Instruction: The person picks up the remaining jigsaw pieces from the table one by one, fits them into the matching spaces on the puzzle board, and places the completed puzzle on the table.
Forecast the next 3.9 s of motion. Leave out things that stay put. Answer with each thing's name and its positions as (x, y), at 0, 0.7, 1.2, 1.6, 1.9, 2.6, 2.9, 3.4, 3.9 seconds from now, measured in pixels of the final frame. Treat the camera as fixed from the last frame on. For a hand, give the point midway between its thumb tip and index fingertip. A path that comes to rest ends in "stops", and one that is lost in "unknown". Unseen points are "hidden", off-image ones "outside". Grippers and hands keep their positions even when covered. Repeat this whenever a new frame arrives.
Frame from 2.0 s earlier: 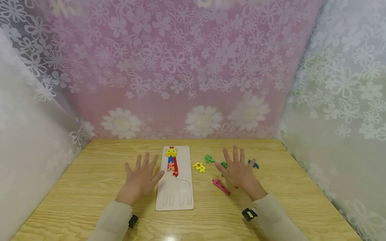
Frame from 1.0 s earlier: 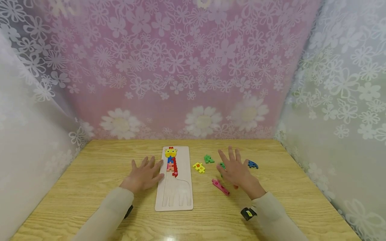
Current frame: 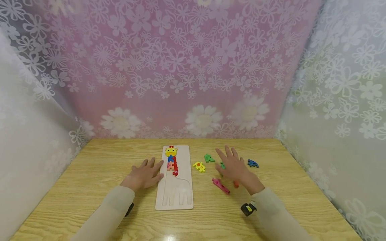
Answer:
light green jigsaw piece: (209, 158) (209, 158) (209, 158) (209, 159) (208, 160) (204, 155) (201, 156) (194, 160) (189, 163)
right hand: (220, 157) (220, 156) (213, 158) (210, 159) (209, 160) (206, 155) (202, 156) (196, 160) (190, 163)

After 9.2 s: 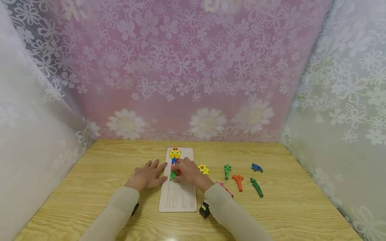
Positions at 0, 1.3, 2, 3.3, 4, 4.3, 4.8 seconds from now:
yellow jigsaw piece with orange spot: (203, 169) (203, 169) (203, 169) (202, 168) (204, 170) (202, 167) (197, 164)
right hand: (176, 176) (176, 176) (177, 173) (206, 171) (208, 170) (206, 167) (201, 164)

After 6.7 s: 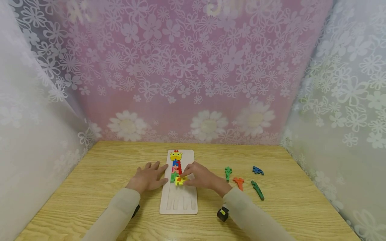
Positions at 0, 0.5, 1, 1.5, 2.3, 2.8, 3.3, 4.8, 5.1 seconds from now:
right hand: (186, 181) (184, 183) (182, 184) (180, 185) (180, 185) (180, 186) (180, 186) (200, 175) (210, 173)

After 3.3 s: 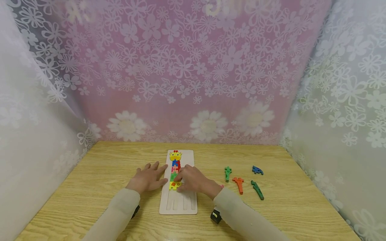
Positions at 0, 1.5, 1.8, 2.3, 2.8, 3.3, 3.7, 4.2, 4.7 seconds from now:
right hand: (179, 186) (200, 175) (209, 173) (217, 171) (227, 169) (235, 168) (243, 168) (253, 170) (258, 171)

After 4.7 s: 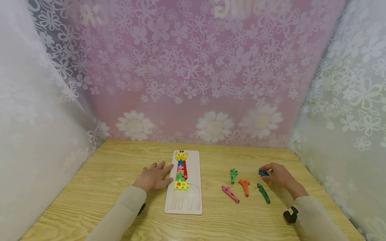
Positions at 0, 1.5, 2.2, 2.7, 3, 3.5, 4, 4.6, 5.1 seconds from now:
dark blue jigsaw piece: (264, 173) (219, 169) (209, 174) (205, 176) (203, 177) (200, 178) (197, 181) (193, 184) (192, 186)
right hand: (264, 174) (222, 170) (211, 174) (207, 176) (205, 177) (202, 179) (199, 181) (195, 185) (194, 186)

